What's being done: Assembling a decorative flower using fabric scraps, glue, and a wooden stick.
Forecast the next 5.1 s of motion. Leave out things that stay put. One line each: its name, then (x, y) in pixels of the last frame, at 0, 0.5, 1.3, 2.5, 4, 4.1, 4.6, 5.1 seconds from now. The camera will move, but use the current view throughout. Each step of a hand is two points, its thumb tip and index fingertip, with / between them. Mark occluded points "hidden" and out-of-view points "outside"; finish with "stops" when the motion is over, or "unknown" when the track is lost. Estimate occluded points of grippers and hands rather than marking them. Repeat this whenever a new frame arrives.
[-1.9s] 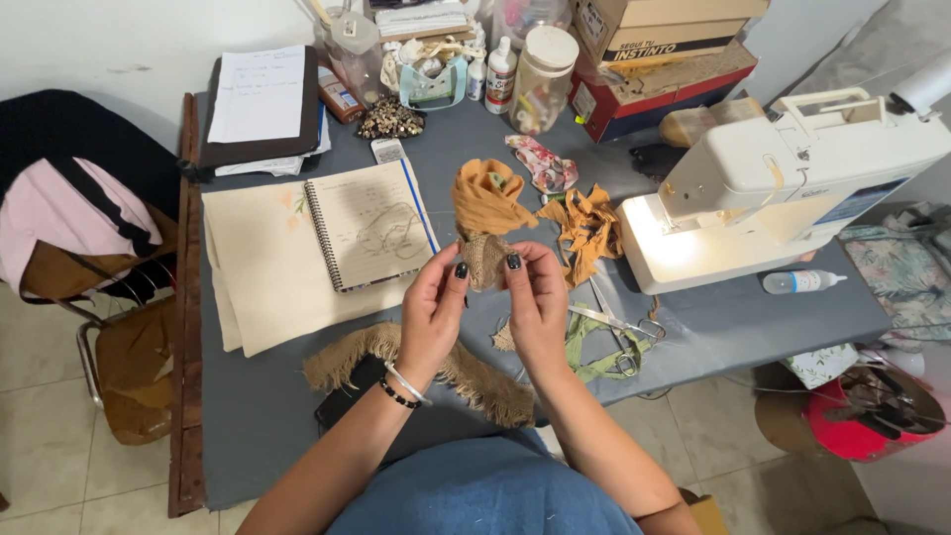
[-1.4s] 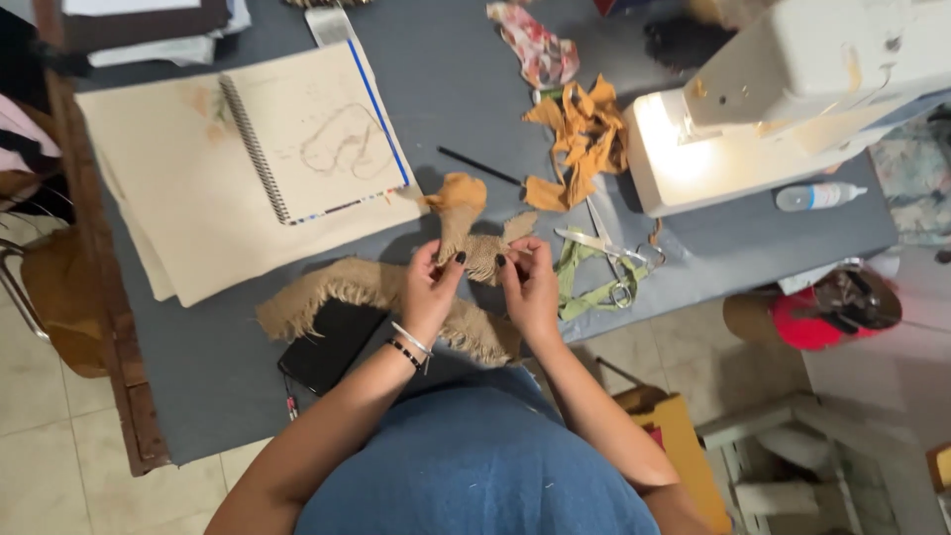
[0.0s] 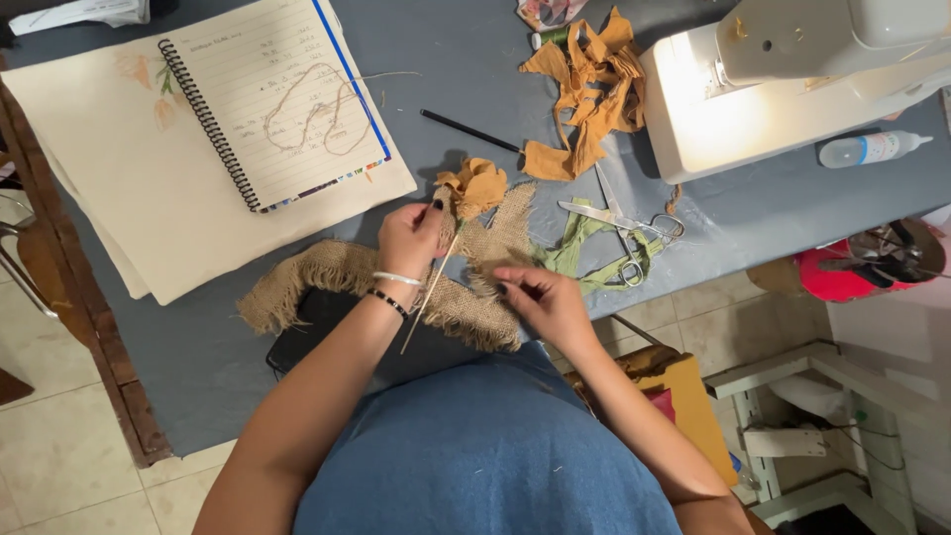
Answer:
orange fabric flower on a wooden stick: (471, 198) (477, 199) (491, 174) (466, 182) (363, 181) (363, 191) (404, 163) (217, 158)
short frayed burlap strip: (484, 248) (451, 215) (466, 219) (500, 217) (500, 217) (500, 217) (493, 223) (343, 194)
clear plastic glue bottle: (872, 147) (872, 147) (872, 147) (872, 147) (576, 154) (540, 165) (568, 206) (542, 213)
left hand: (441, 206)/(442, 212) (434, 207)/(437, 204) (424, 206)/(425, 203) (495, 217)/(493, 222) (393, 238)/(400, 220) (390, 238)/(395, 224) (428, 201)/(426, 195) (267, 231)/(275, 211)
right hand: (499, 287)/(493, 275) (457, 248)/(457, 246) (500, 244)/(494, 230) (491, 257)/(500, 239) (658, 125)/(583, 76) (619, 115)/(535, 105) (572, 162)/(568, 170) (573, 164)/(532, 186)

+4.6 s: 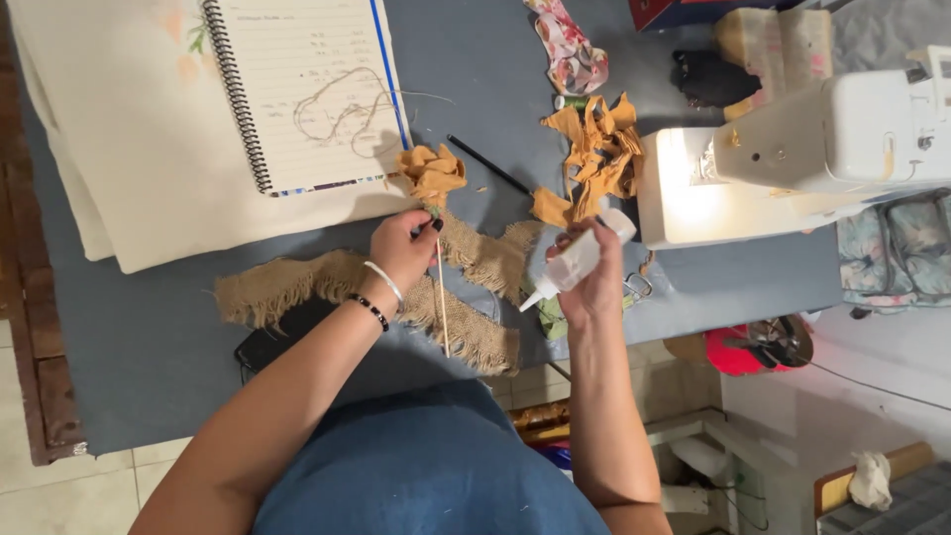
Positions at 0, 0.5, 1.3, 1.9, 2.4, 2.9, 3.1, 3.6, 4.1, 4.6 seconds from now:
orange fabric flower on a wooden stick: (431, 186) (318, 148) outside (112, 204) (61, 263) (24, 275) stops
short frayed burlap strip: (480, 257) (371, 203) (162, 366) stops
clear plastic glue bottle: (581, 257) (563, 259) (327, 352) (281, 364) (190, 310) (175, 291) (136, 293) (92, 304) (141, 358) (93, 321)
left hand: (442, 226)/(437, 220) (337, 228)/(338, 209) (50, 387)/(59, 381) (126, 249)/(125, 238) (97, 329)/(86, 301) (73, 382)/(69, 364) (101, 411)/(92, 386) (138, 426)/(97, 387) (147, 425)/(99, 383) (155, 432)/(97, 388)
right hand: (594, 220)/(586, 226) (599, 222)/(558, 234) (320, 324)/(293, 329) (246, 343)/(245, 334) (116, 285)/(149, 286) (89, 267)/(129, 261) (20, 285)/(68, 274) outside/(5, 305) outside/(44, 361) outside/(38, 309)

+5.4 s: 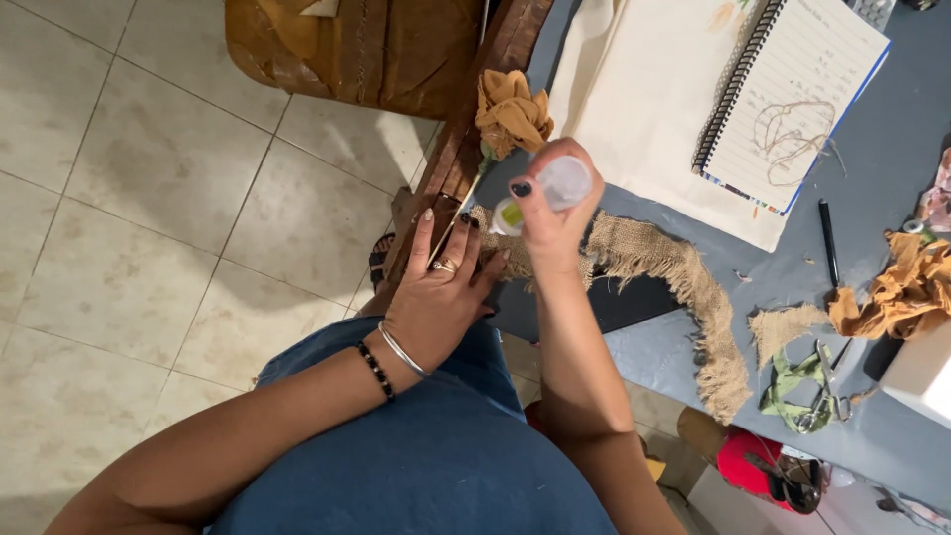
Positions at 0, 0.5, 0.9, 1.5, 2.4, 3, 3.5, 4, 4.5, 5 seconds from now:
clear plastic glue bottle: (542, 193) (577, 189) (574, 218) (562, 220) (561, 215) (559, 235) (590, 252) (596, 223) (612, 241) (618, 231)
left hand: (487, 308)/(503, 253) (484, 312)/(505, 257) (546, 262)/(546, 200) (543, 243)/(540, 208) (535, 229)/(536, 202) (495, 328)/(510, 271) (485, 325)/(505, 263) (488, 322)/(507, 262) stops
right hand: (524, 172)/(528, 170) (596, 170)/(578, 166) (579, 226)/(562, 185) (540, 242)/(582, 202) (538, 234)/(578, 203) (537, 240)/(581, 213) (579, 254)/(612, 232) (642, 188)/(630, 183) (616, 211)/(618, 213) (622, 202)/(620, 205)

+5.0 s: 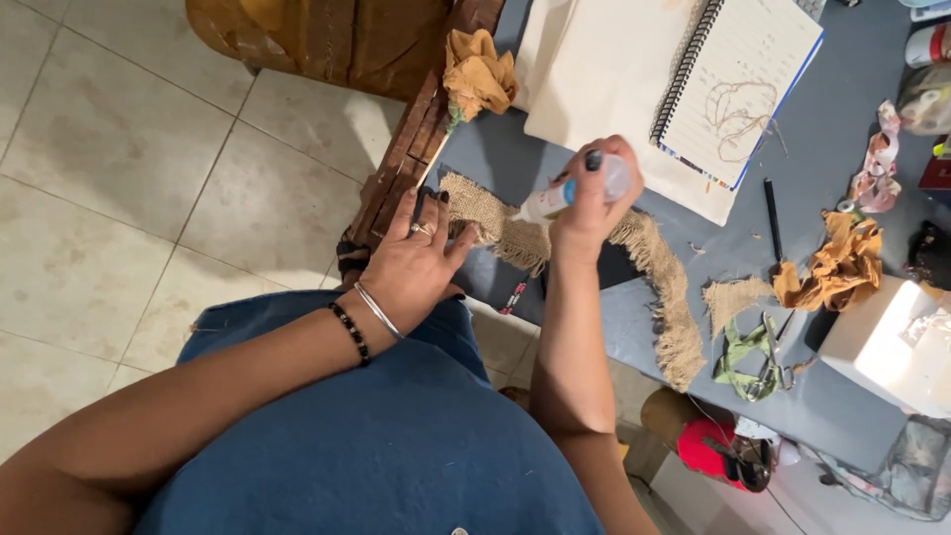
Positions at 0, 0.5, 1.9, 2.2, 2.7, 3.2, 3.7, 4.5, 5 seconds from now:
clear plastic glue bottle: (574, 190) (521, 173) (582, 207) (625, 198) (604, 202) (569, 184) (526, 170) (568, 181) (753, 248)
right hand: (576, 160)/(576, 166) (527, 144)/(525, 153) (572, 192)/(576, 192) (622, 175)/(624, 173) (587, 188)/(588, 190) (555, 167)/(557, 166) (507, 157)/(512, 158) (550, 163)/(551, 167) (799, 246)/(759, 212)

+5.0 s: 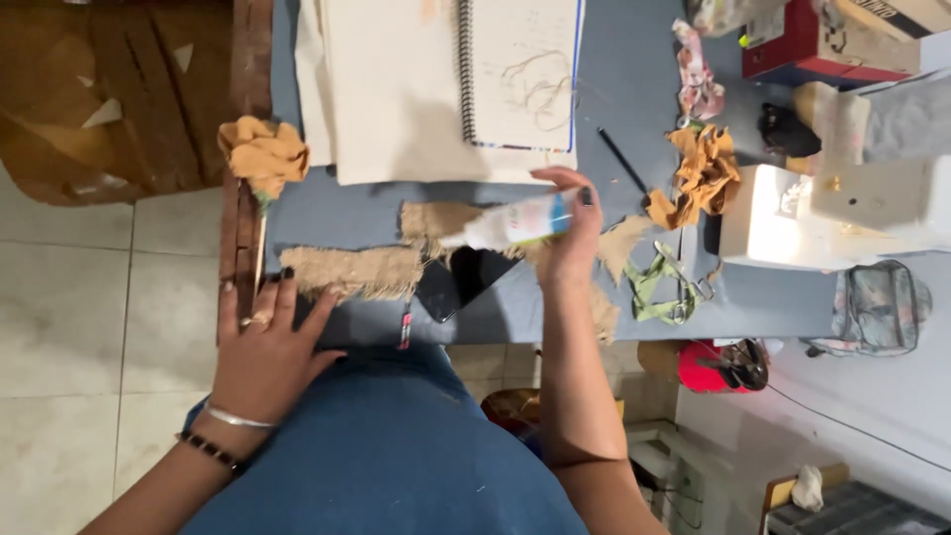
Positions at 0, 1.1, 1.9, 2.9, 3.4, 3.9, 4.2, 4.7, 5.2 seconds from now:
orange fabric flower on a wooden stick: (264, 166) (260, 169) (322, 229) (333, 237) (329, 240) stops
short frayed burlap strip: (351, 270) (351, 270) (351, 270) (373, 273) (371, 273) (373, 274) (373, 275) (370, 278) (365, 292)
clear plastic glue bottle: (520, 221) (675, 185) stops
left hand: (336, 354)/(335, 290) (251, 224)/(249, 218) (328, 279)/(328, 268) (303, 268)/(305, 260) (310, 273)/(302, 259) (325, 271)/(323, 279) (325, 276)/(337, 279) (332, 271)/(331, 268) (328, 268)/(324, 265)
right hand: (580, 197)/(547, 176) (632, 198)/(658, 186) (338, 324)/(332, 313) (348, 327)/(337, 319) (342, 325)/(331, 317) (336, 330)/(326, 320) (339, 328)/(328, 317) (336, 326)/(331, 313) (387, 276)/(376, 252)

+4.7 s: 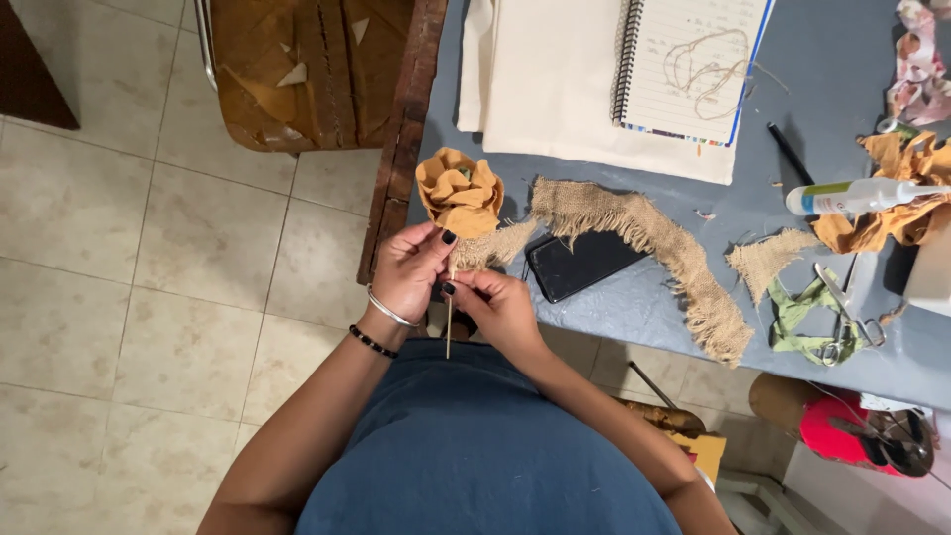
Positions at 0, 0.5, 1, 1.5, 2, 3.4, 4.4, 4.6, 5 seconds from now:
orange fabric flower on a wooden stick: (459, 204) (459, 202) (465, 197) (475, 185) (486, 180) (530, 189) (532, 204) (545, 189) (543, 199)
short frayed burlap strip: (489, 247) (485, 260) (485, 252) (498, 245) (497, 252) (473, 221) (485, 225) (491, 215) (501, 218)
left hand: (458, 233)/(457, 231) (457, 229)/(453, 225) (445, 228)/(451, 225) (457, 226)/(457, 214) (465, 226)/(458, 206) (490, 254)/(460, 219) (484, 217)/(463, 207) (479, 228)/(448, 214) (501, 271)/(493, 221)
right hand: (452, 286)/(449, 273) (511, 244)/(505, 220) (508, 231)/(499, 227) (515, 213)/(507, 213) (498, 234)/(504, 217) (499, 228)/(512, 211) (512, 244)/(523, 211) (524, 234)/(532, 205) (507, 241)/(526, 211)

